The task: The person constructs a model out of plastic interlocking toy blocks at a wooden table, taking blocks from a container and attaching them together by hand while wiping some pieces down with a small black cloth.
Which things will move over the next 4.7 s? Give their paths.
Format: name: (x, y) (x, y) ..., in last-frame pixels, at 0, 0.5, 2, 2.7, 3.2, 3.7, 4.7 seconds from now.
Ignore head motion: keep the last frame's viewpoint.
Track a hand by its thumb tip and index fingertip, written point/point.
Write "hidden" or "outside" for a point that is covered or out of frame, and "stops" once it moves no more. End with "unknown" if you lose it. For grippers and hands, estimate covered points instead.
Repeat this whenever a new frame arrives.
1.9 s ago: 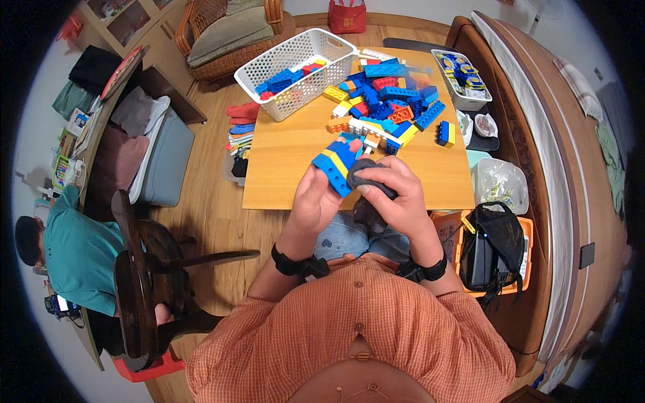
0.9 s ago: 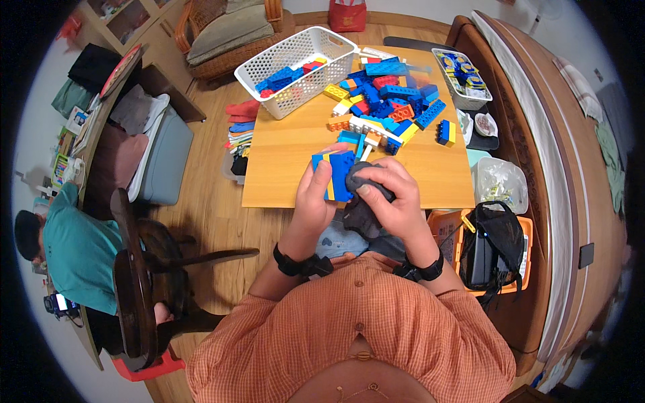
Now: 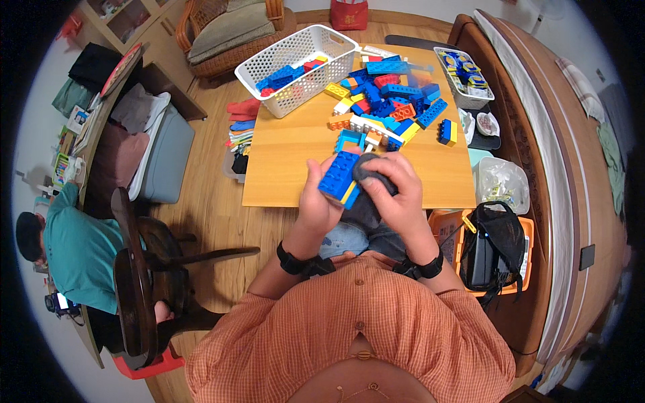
dark gray cloth: (369, 185) (356, 189) (375, 181) (371, 206) (394, 182) (392, 181) (360, 167)
blue block stack with yellow stripe: (342, 179) (342, 166) (343, 167) (364, 166) (278, 72) (295, 69) (273, 83)
orange block: (339, 124) (339, 124) (339, 124) (339, 124) (339, 124) (339, 124) (343, 160)
left hand: (309, 158)/(353, 143) (304, 153)/(345, 137) (334, 165)/(341, 150) (341, 161)/(362, 150) (283, 78)/(270, 70) (300, 75)/(292, 62) (329, 155)/(341, 140)
right hand: (365, 183)/(367, 169) (353, 193)/(350, 180) (376, 176)/(377, 162) (377, 169)/(370, 163) (399, 161)/(394, 159) (399, 161)/(394, 159) (358, 160)/(359, 146)

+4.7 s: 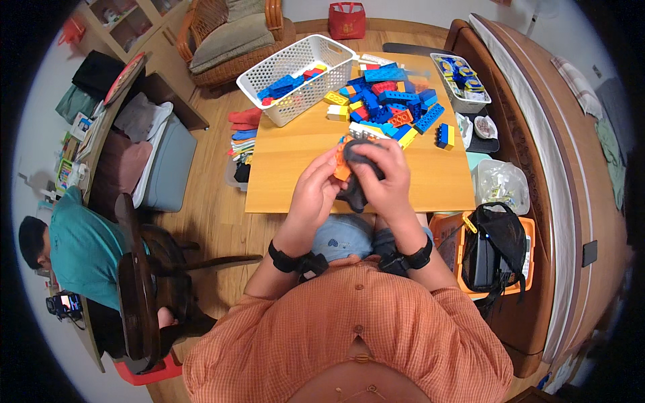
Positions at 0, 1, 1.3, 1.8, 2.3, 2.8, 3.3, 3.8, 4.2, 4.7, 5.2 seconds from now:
dark gray cloth: (359, 171) (366, 206) (361, 211) (367, 192) (367, 196) (359, 201) (361, 197) (375, 192) (372, 199) (367, 199) (355, 204)
orange block: (343, 165) (339, 212) (331, 198) (348, 183) (338, 185) (337, 184) (332, 174) (352, 183) (354, 195) (352, 194) (335, 177)
left hand: (328, 161)/(340, 147) (334, 192)/(352, 165) (328, 176)/(341, 156) (342, 179)/(344, 154) (345, 190)/(341, 159) (334, 180)/(333, 161) (329, 177)/(321, 158) (355, 193)/(349, 160) (361, 204)/(357, 168) (342, 178)/(350, 165) (319, 169)/(332, 157)
right hand: (356, 165)/(357, 151) (362, 191)/(362, 176) (356, 204)/(352, 190) (361, 188)/(361, 174) (361, 196)/(358, 184) (355, 198)/(354, 186) (355, 199)/(353, 186) (370, 187)/(370, 175) (367, 192)/(366, 180) (362, 193)/(362, 180) (353, 212)/(346, 201)

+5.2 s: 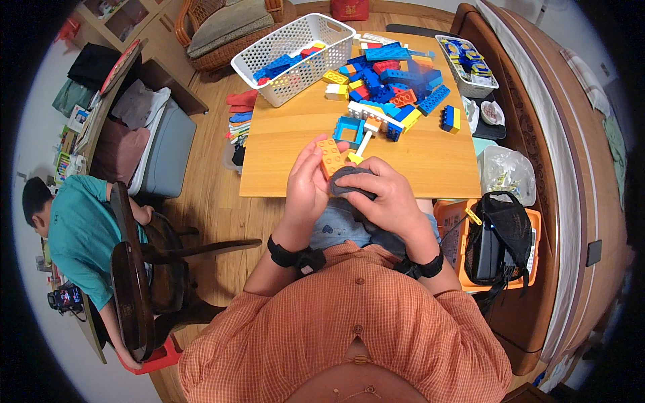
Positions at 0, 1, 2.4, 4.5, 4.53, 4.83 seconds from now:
dark gray cloth: (353, 187) (366, 187) (378, 184) (367, 179) (367, 179) (362, 193)
orange block: (332, 158) (337, 174) (344, 156) hidden hidden hidden
light blue window frame block: (349, 131) (349, 131) (349, 131) (344, 167) stops
left hand: (315, 149)/(329, 137) (324, 152)/(345, 150) (349, 158)/(350, 136) (348, 187)/(339, 140) (349, 187)/(339, 140) (346, 190)/(345, 154)
right hand: (350, 196)/(342, 184) (361, 187)/(359, 171) (371, 173)/(367, 163) (363, 177)/(361, 159) (361, 179)/(359, 161) (358, 186)/(356, 169)

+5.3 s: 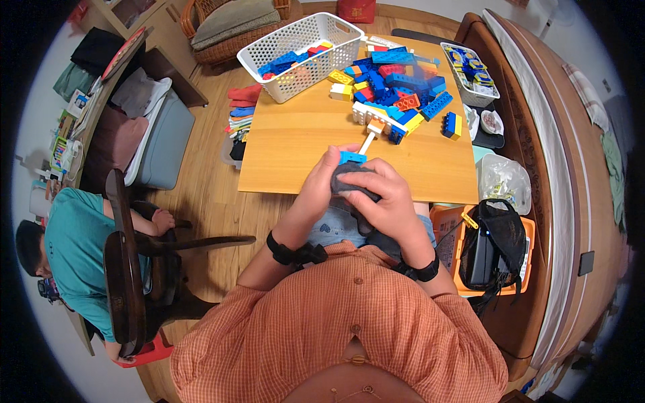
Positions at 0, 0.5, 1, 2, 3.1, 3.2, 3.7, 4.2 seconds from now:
dark gray cloth: (353, 187) (366, 189) (366, 189) (374, 178) (367, 192) (373, 188) (363, 181) (364, 186)
light blue window frame block: (350, 164) (337, 175) (341, 159) (345, 169) (349, 168) (349, 168) (348, 157) (333, 154)
left hand: (327, 146)/(355, 147) (311, 141)/(354, 150) (315, 147)/(332, 132) (366, 194)/(350, 150) unknown
right hand: (352, 193)/(348, 177) (363, 187)/(361, 172) (361, 186)/(363, 169) (372, 181)/(369, 164) (365, 191)/(363, 175) (367, 187)/(365, 172) (360, 189)/(356, 170) (359, 192)/(355, 177)

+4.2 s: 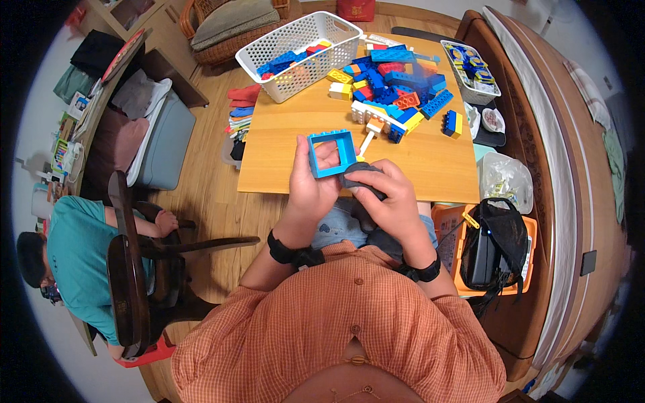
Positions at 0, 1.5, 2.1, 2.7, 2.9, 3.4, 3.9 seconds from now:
dark gray cloth: (362, 185) (376, 182) (376, 178) (383, 174) (382, 174) (355, 174) (379, 186)
light blue window frame block: (332, 153) (345, 170) (274, 56) (292, 61) stops
yellow and white block: (341, 91) (341, 91) (341, 91) (347, 85) (335, 103) (348, 148) (312, 183)
left hand: (297, 136)/(344, 137) (318, 152)/(357, 144) (289, 60)/(263, 46) (347, 97)/(346, 79) (340, 111)/(336, 96) (336, 138)/(354, 136) (282, 158)/(322, 140)
right hand: (358, 192)/(353, 177) (376, 171)/(378, 154) (376, 163)/(375, 153) (386, 158)/(385, 149) (382, 160)/(382, 151) (353, 171)/(354, 155) (378, 181)/(382, 162)

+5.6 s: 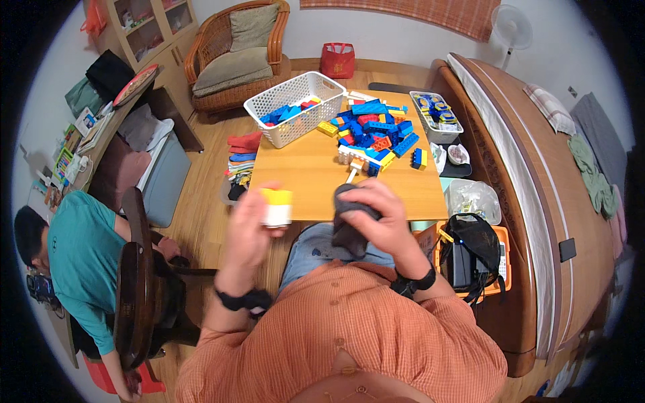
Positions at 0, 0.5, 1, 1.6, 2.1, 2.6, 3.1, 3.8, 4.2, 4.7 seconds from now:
dark gray cloth: (352, 217) (333, 215) (358, 203) (346, 210) (345, 210) (349, 210) (353, 219) (359, 209) (361, 209) (363, 201)
yellow and white block: (276, 208) (323, 199) (330, 197) (331, 205) (330, 203) (333, 202) (339, 196) (278, 123) stops
flat yellow block: (328, 128) (328, 128) (328, 128) (328, 128) (328, 128) (328, 128) (328, 128) (328, 128) (330, 131) (332, 167)
left hand: (249, 194)/(269, 183) (308, 190)/(327, 188) (322, 188)/(338, 185) (319, 195)/(336, 190) (321, 194)/(331, 183) (329, 198)/(335, 185) (332, 193)/(333, 175) (317, 128)/(315, 114) (324, 138)/(329, 125) (337, 171)/(332, 166)
right hand: (349, 215)/(345, 197) (331, 218)/(327, 205) (354, 194)/(355, 183) (341, 207)/(341, 195) (341, 211)/(340, 198) (348, 202)/(349, 191) (353, 203)/(352, 194) (359, 196)/(358, 190) (361, 197)/(360, 190) (359, 191)/(360, 184)

